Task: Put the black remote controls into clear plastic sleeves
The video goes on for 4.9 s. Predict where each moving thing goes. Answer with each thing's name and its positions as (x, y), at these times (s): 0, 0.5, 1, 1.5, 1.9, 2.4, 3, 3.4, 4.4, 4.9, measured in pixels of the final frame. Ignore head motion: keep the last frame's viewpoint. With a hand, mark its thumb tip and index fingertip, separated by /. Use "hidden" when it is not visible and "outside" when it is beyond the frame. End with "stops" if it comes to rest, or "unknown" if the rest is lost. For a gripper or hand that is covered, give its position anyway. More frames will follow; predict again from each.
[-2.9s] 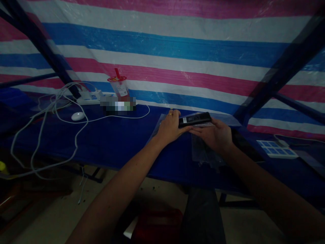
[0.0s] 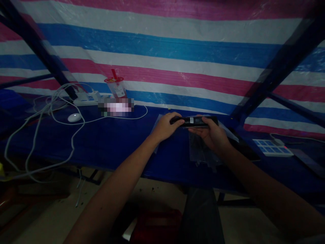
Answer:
black remote control: (194, 121) (195, 121) (196, 121) (196, 121) (195, 122) (193, 122) (194, 121) (194, 121) (175, 117) (167, 115)
clear plastic sleeve: (216, 127) (217, 126) (217, 126) (217, 126) (216, 126) (212, 125) (212, 124) (212, 124) stops
black battery cover: (178, 121) (172, 116) (170, 113) (173, 116) (178, 121) (178, 121) (178, 121) (178, 121) hidden hidden
left hand: (184, 122)/(182, 119) (178, 114)/(177, 116) (174, 110)/(174, 116) (180, 116)/(178, 115) (184, 126)/(182, 118) (182, 122)/(184, 117) (178, 120)/(178, 119) (179, 120)/(177, 119) unknown
right hand: (201, 118)/(199, 117) (203, 117)/(201, 116) (204, 117)/(201, 117) (204, 118)/(201, 117) (203, 118)/(200, 118) (202, 119)/(198, 117) (200, 119)/(199, 116) (199, 119)/(199, 116) (208, 115)/(203, 113) (204, 119)/(201, 114)

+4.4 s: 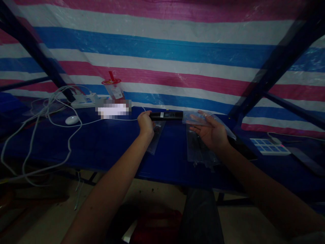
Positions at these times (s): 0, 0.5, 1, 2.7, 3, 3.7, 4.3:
black remote control: (172, 118) (165, 116) (173, 117) (203, 128) (206, 121) (179, 133) (162, 135)
clear plastic sleeve: (209, 121) (208, 122) (210, 123) (224, 130) (203, 121) (179, 133) (162, 136)
right hand: (205, 116)/(200, 113) (201, 119)/(198, 115) (196, 122)/(196, 115) (183, 129)/(186, 120) unknown

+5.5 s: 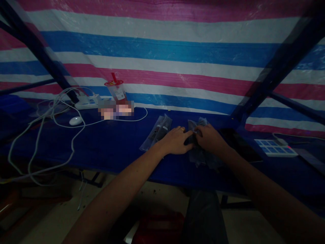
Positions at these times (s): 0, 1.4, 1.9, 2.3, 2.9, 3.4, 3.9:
black remote control: (196, 140) (202, 124) (203, 120) (195, 121) (184, 118) (183, 115) (188, 123)
clear plastic sleeve: (196, 142) (204, 122) (206, 116) (212, 101) (213, 112) (211, 118) (211, 122)
left hand: (194, 146)/(193, 134) (191, 137)/(193, 121) (191, 136)/(187, 133) (192, 133)/(185, 132) (179, 125)/(174, 119) (183, 123)/(173, 119) (188, 131)/(179, 123)
right hand: (197, 133)/(194, 132) (218, 106)/(209, 109) (228, 90)/(213, 96) (247, 67)/(220, 78) (221, 103)/(207, 106) (218, 108)/(205, 112) (200, 116)/(193, 117)

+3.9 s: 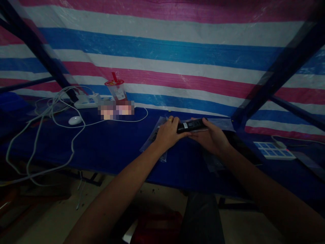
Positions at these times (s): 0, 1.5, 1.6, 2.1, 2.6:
black remote control: (189, 125) (195, 123) (194, 123) (194, 124) (198, 123)
left hand: (189, 133)/(180, 125) (185, 123)/(178, 125) (184, 123)/(178, 125) (183, 123)/(178, 123) (187, 131)/(184, 123)
right hand: (201, 119)/(194, 119) (202, 120)/(199, 119) (202, 120)/(199, 119) (201, 120)/(199, 119) (206, 118)/(204, 119)

